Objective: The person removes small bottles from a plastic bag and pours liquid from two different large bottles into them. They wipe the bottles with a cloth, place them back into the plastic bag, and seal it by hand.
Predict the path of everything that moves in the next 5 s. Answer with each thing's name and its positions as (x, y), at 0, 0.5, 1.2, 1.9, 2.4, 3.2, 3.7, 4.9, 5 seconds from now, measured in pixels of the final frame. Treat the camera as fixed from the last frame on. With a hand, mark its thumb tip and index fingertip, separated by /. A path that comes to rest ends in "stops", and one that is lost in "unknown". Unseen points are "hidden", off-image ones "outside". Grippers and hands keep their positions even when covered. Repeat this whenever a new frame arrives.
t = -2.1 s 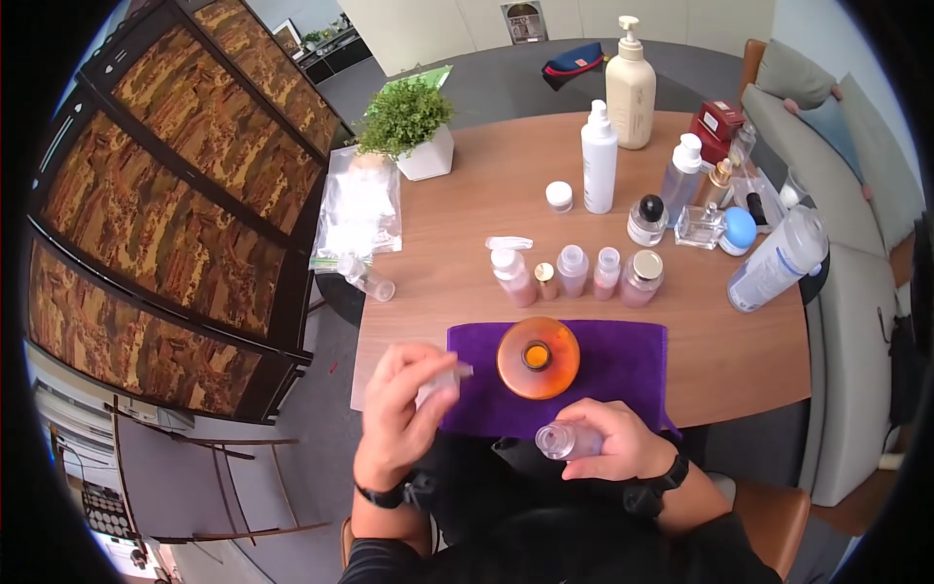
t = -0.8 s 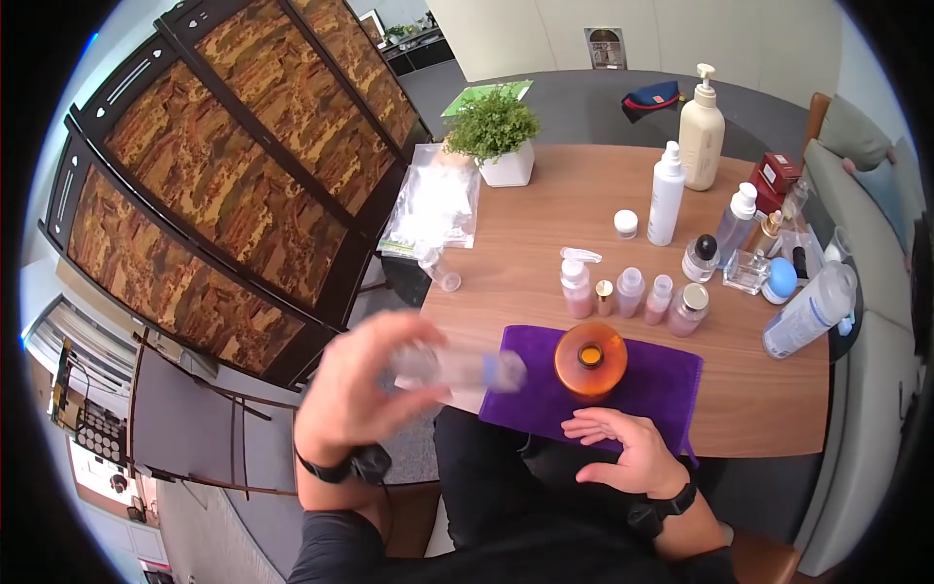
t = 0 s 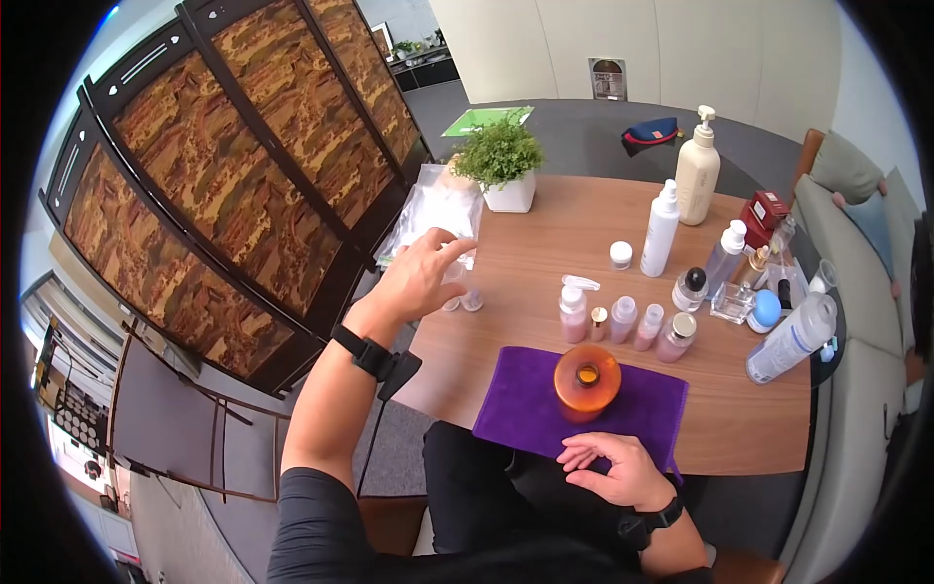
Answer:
clear pinkish pump bottle: (574, 320) (574, 320) (519, 335) hidden hidden hidden hidden (595, 477) (596, 476)
white long-nozzle pump head: (574, 288) (574, 288) (488, 309) (595, 486) (595, 478) (597, 480) (584, 492) (518, 463) (501, 454)
left hand: (458, 290)/(469, 247) (481, 283)/(487, 226) (510, 347)/(497, 269) (594, 505)/(613, 465) (595, 517)/(605, 454) (587, 514)/(600, 458) (585, 507)/(598, 463) (551, 491)/(534, 437) (540, 491)/(526, 434)
right hand: (564, 479)/(563, 443) (566, 476)/(563, 445) (565, 476)/(565, 444) (565, 500)/(572, 470) (565, 497)/(573, 467) (565, 499)/(573, 469) (566, 499)/(575, 474) (561, 492)/(577, 470) (561, 493)/(577, 471)

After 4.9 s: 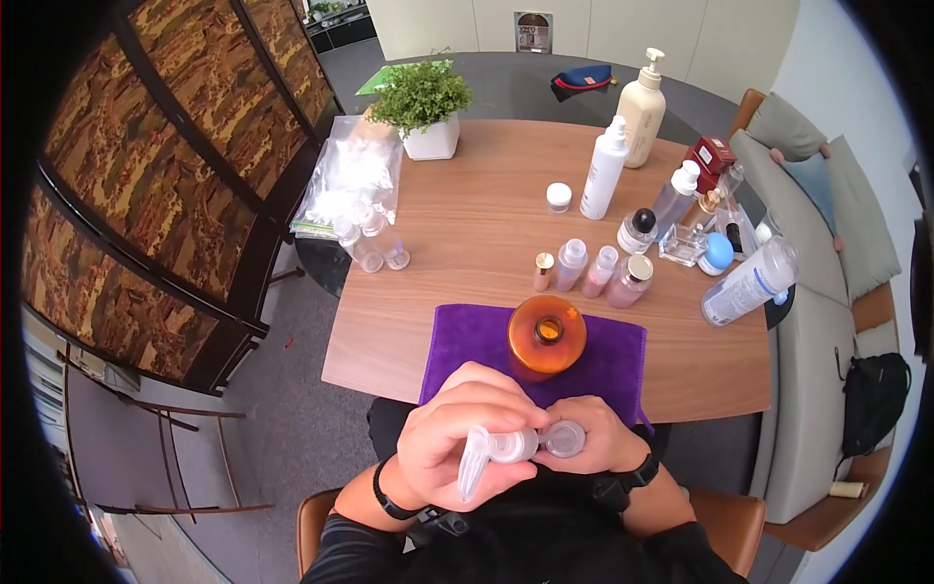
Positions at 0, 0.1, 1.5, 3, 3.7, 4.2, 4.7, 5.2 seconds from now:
clear pinkish pump bottle: (563, 438) (564, 437) (565, 442) (616, 371) (609, 363) (607, 359) stops
white long-nozzle pump head: (492, 450) (469, 441) (463, 340) (459, 350) stops
large amber bottle: (546, 337) (546, 337) (546, 337) (538, 357) stops
left hand: (535, 474)/(507, 417) (523, 476)/(496, 414) (468, 354)/(455, 331) (541, 394)/(522, 311) stops
right hand: (531, 461)/(544, 435) (532, 461)/(544, 436) (529, 461)/(545, 439) (584, 411)/(597, 341) (587, 398)/(588, 328) (594, 392)/(587, 324) (594, 386)/(592, 323) (593, 385)/(593, 321)

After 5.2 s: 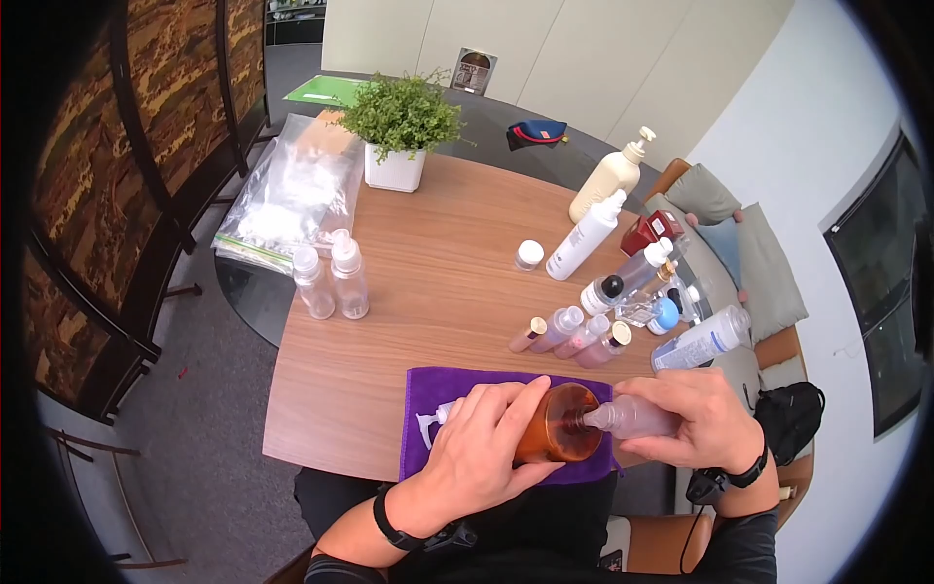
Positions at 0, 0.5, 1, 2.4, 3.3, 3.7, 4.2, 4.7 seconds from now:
clear pinkish pump bottle: (633, 418) (634, 416) (634, 415) (637, 413) (624, 411) (615, 410) stops
left hand: (546, 458)/(550, 376) (547, 457)/(546, 374) (546, 458)/(546, 374) (552, 459)/(544, 378) (549, 460)/(538, 376) (545, 459)/(531, 372) stops
right hand: (621, 445)/(623, 390) (622, 442)/(624, 390) (626, 444)/(628, 391) (639, 442)/(634, 385) (637, 443)/(629, 378) (633, 439)/(616, 374) stops

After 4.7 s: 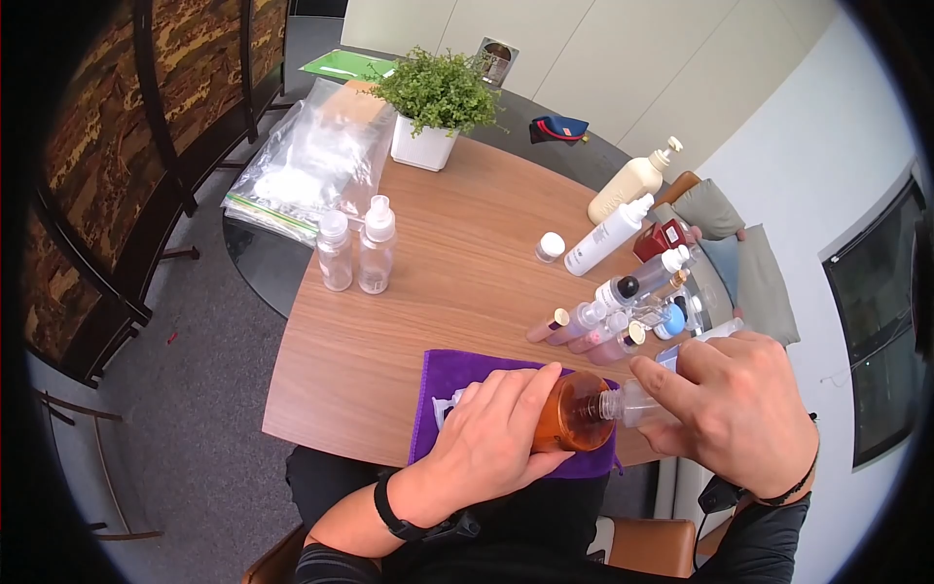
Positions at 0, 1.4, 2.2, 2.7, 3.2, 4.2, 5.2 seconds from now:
clear pinkish pump bottle: (642, 403) (596, 451) (562, 481) (566, 486) (567, 485) (432, 283) (431, 280)
white long-nozzle pump head: (448, 401) (454, 401) (503, 513) (569, 495) (564, 505) (411, 246) (418, 232)
large amber bottle: (571, 412) (586, 400) stops
left hand: (562, 447)/(557, 364) (465, 413)/(473, 374) (513, 525)/(544, 501) (558, 525)/(603, 459) (582, 523)/(585, 469) (432, 273)/(396, 251) (432, 265)/(391, 248)
right hand: (649, 434)/(647, 368) (622, 475)/(577, 445) (559, 510)/(554, 465) (557, 517)/(555, 469) (562, 527)/(557, 466) (555, 510)/(554, 486) (554, 510)/(555, 487)

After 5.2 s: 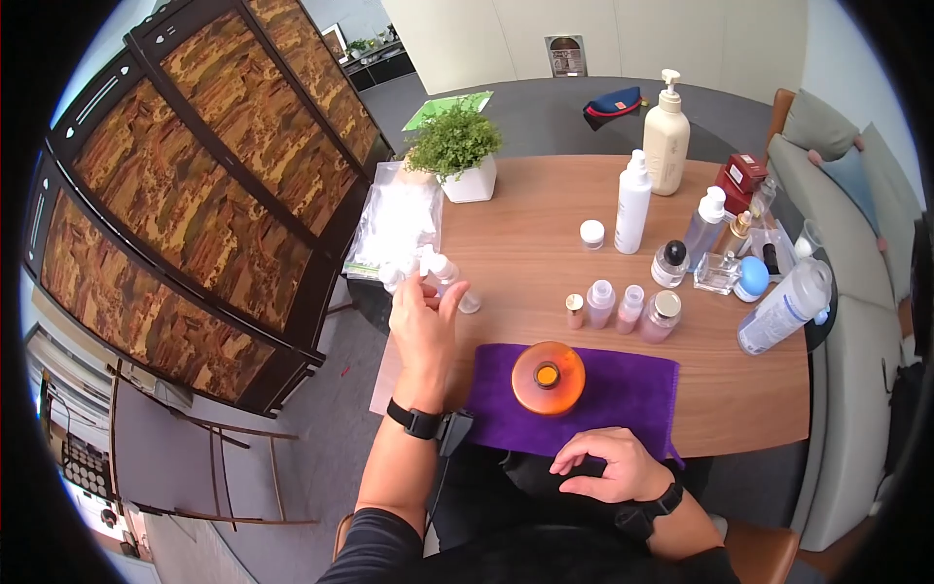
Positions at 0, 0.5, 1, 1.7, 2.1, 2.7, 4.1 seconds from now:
wide pinkish glass bottle: (660, 320) (660, 320) (660, 320) (665, 322) (611, 443) hidden (592, 452)
round gold screw cap: (665, 305) (665, 305) (665, 305) (671, 307) (612, 434) (600, 448) (568, 454)
left hand: (458, 283)/(427, 278) (553, 444)/(532, 347) (555, 435)/(536, 338) (534, 455)/(532, 375) (529, 441)/(510, 410) (599, 468)/(608, 435) (576, 474)/(568, 435)
right hand: (556, 487)/(559, 466) (557, 489)/(567, 471) (561, 482)/(573, 468) (644, 334)/(671, 300) (588, 453)/(610, 413) (572, 473)/(584, 424) (568, 475)/(580, 429)

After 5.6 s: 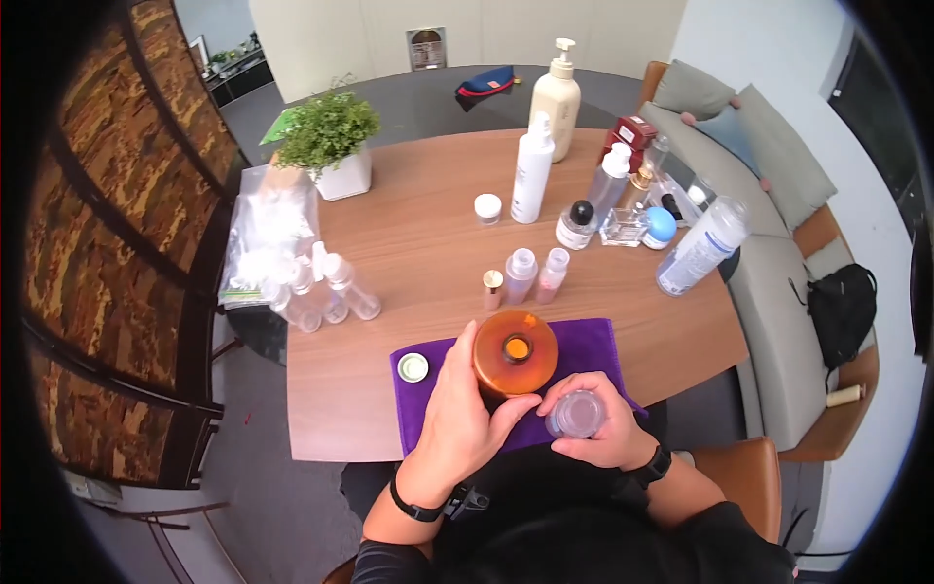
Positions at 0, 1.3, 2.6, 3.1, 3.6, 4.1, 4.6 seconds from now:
large amber bottle: (514, 355) (523, 378) (517, 375) stops
wide pinkish glass bottle: (578, 413) (592, 362) (575, 357) (570, 355) (571, 353) (568, 354) (564, 358)
left hand: (535, 404)/(477, 321) (527, 419)/(491, 337) (529, 415)/(485, 337) (527, 414)/(482, 334) stops
right hand: (549, 449)/(560, 392) (566, 415)/(564, 315) (573, 390)/(524, 314) (572, 386)/(518, 309) (575, 383)/(520, 307) (574, 383)/(516, 309) (578, 382)/(514, 316)

